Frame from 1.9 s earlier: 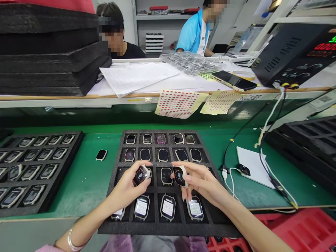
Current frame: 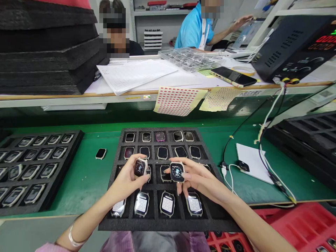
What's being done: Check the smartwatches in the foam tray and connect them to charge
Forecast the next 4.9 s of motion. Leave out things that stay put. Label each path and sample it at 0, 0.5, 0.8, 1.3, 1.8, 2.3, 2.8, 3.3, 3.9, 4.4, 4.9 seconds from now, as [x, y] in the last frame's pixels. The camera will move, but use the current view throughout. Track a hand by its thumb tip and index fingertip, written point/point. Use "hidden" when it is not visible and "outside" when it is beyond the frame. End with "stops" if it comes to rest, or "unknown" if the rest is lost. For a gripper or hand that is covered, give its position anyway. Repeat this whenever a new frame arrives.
silver smartwatch: [140, 167] [154, 175] [154, 177] [152, 179] [150, 181] [127, 172] [125, 172] stops
silver smartwatch: [177, 172] [175, 175] [177, 176] [201, 197] [217, 202] stops
silver smartwatch: [207, 168] [207, 168] [207, 168] [207, 168] [205, 173] [202, 174] [200, 159] [178, 159] [181, 158] [181, 159] [183, 163]
silver smartwatch: [145, 173] [145, 173] [145, 173] [145, 173] [145, 173] [145, 173] [145, 173] [147, 173] [155, 158] [155, 161] [154, 165]
left hand: [149, 173]/[146, 156] [155, 180]/[160, 163] [156, 178]/[161, 166] [156, 179]/[158, 169] [155, 181]/[155, 172] [133, 178]/[131, 159] [140, 170]/[137, 166] [151, 173]/[147, 174] [165, 160]/[164, 149] [162, 163]/[163, 147] [159, 167]/[163, 156]
right hand: [181, 173]/[171, 159] [178, 175]/[167, 158] [176, 174]/[167, 159] [201, 208]/[189, 181] [209, 177]/[203, 169] [200, 170]/[199, 167] [204, 153]/[196, 146] [179, 158]/[172, 148] [185, 157]/[175, 146] [183, 160]/[174, 148] [186, 162]/[176, 153]

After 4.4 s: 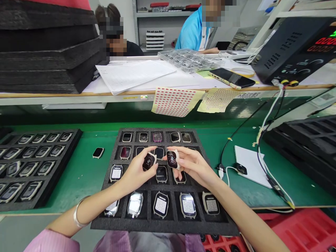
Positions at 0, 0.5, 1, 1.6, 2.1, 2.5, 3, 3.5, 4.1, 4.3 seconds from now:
silver smartwatch: [173, 159] [174, 163] [174, 164] [176, 163] [175, 163] [174, 161] [176, 160] [183, 165] hidden hidden
left hand: [156, 163]/[158, 147] [153, 167]/[158, 156] [152, 167]/[156, 156] [151, 167]/[156, 154] [153, 163]/[154, 149] [155, 161]/[157, 150] [153, 163]/[159, 152] [158, 165]/[160, 155] [160, 171]/[161, 156] [154, 179]/[155, 154]
right hand: [176, 160]/[168, 148] [178, 162]/[170, 153] [179, 163]/[170, 154] [180, 162]/[171, 153] [179, 160]/[169, 151] [177, 156]/[168, 150] [176, 158]/[169, 147] [184, 176]/[177, 153] [186, 173]/[181, 170] [180, 172]/[179, 172]

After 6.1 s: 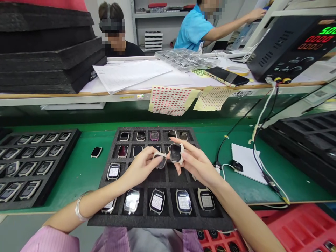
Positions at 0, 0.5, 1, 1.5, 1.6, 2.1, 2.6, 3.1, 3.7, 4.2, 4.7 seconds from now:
silver smartwatch: [176, 153] [175, 159] [174, 162] [174, 164] [174, 165] [175, 163] [176, 164] [176, 161] [177, 161] [178, 166] [180, 171]
silver smartwatch: [160, 160] [155, 161] [154, 163] [154, 164] [155, 165] [155, 166] [154, 165] [154, 159] [157, 162] [156, 162] [157, 165]
left hand: [163, 157]/[162, 160] [163, 163]/[164, 154] [160, 168]/[164, 158] [160, 169]/[164, 159] [160, 170]/[164, 159] [161, 170]/[163, 159] [159, 168]/[162, 157] [160, 165]/[159, 149] [157, 163]/[162, 153] [160, 163]/[162, 153] [163, 164]/[163, 157]
right hand: [181, 152]/[172, 138] [180, 159]/[169, 145] [178, 162]/[166, 149] [178, 164]/[167, 151] [178, 165]/[166, 154] [178, 163]/[167, 149] [179, 163]/[168, 152] [180, 160]/[169, 150] [178, 161]/[171, 146] [176, 175]/[171, 152] [190, 155]/[188, 151]

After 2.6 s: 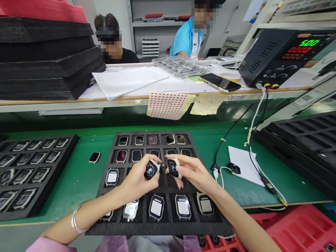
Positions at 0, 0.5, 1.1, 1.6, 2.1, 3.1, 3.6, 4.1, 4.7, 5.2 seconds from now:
silver smartwatch: [173, 167] [173, 165] [174, 166] [175, 170] [178, 175] stops
silver smartwatch: [152, 169] [152, 163] [155, 166] [154, 166] [155, 169] [156, 175] stops
silver smartwatch: hidden hidden hidden hidden [186, 154] [185, 143] [159, 132] [158, 140] [162, 138] [161, 142]
silver smartwatch with reddish screen: [121, 156] [121, 156] [121, 156] [121, 156] [121, 156] [125, 151] [123, 151] [138, 136] [139, 142] [140, 144]
left hand: [158, 172]/[160, 161] [158, 169]/[157, 153] [155, 167]/[160, 157] [158, 167]/[160, 157] [161, 168]/[161, 161] [129, 153]/[125, 155] [127, 150]/[125, 152] [146, 137]/[146, 133] [146, 145]/[146, 136] [147, 149]/[149, 140]
right hand: [177, 167]/[166, 156] [177, 163]/[167, 154] [176, 164]/[169, 150] [174, 179]/[169, 156] [188, 158]/[185, 154] [183, 138]/[180, 135] [163, 130]/[157, 124] [162, 135]/[155, 133] [165, 135]/[159, 130] [164, 138]/[157, 134]

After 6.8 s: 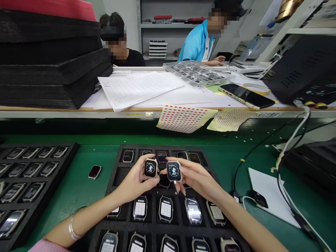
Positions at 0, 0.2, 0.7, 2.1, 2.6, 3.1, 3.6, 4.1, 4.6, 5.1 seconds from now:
silver smartwatch with reddish screen: [151, 168] [150, 166] [154, 172] [125, 176] [122, 177] stops
silver smartwatch: hidden hidden hidden [184, 179] [185, 179] [175, 159] [176, 170] [177, 171] [179, 177] [178, 178]
silver smartwatch: [143, 177] [143, 177] [143, 177] [143, 177] [147, 177] [152, 162] [150, 168] [151, 170] stops
left hand: [158, 177]/[155, 156] [153, 171]/[155, 157] [156, 173]/[160, 161] [128, 183]/[131, 168] [148, 175]/[146, 175] [157, 156]/[159, 153] [161, 170]/[161, 158] [160, 173]/[161, 158] [158, 175]/[162, 160] [158, 176]/[163, 161]
right hand: [180, 167]/[167, 157] [177, 166]/[167, 156] [176, 170]/[168, 156] [185, 178]/[185, 177] [182, 182]/[181, 176] [181, 152]/[171, 144] [181, 166]/[171, 155] [183, 168]/[171, 158] [183, 176]/[170, 162] [181, 177]/[168, 163]

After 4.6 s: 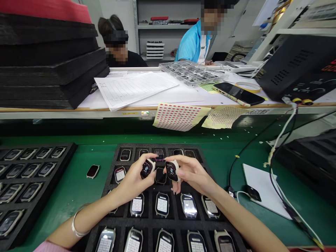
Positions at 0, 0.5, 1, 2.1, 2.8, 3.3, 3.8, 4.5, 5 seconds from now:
silver smartwatch: [172, 170] [171, 171] [172, 169] [171, 166] [174, 170] [176, 174] [177, 177] hidden hidden
silver smartwatch: [160, 176] [160, 176] [160, 176] [160, 176] [160, 176] [160, 176] [167, 162] [166, 166] [167, 170]
left hand: [154, 171]/[157, 157] [154, 172]/[158, 158] [152, 169]/[155, 156] [152, 167]/[155, 154] [152, 168]/[153, 154] [154, 172]/[153, 159] [150, 170]/[150, 157] [153, 170]/[153, 157] [152, 175]/[154, 162]
right hand: [177, 170]/[165, 158] [175, 171]/[163, 159] [174, 169]/[164, 158] [173, 166]/[165, 151] [173, 181]/[167, 158] [163, 179]/[160, 176] [160, 159]/[159, 159] [169, 165]/[159, 152] [170, 168]/[159, 156]

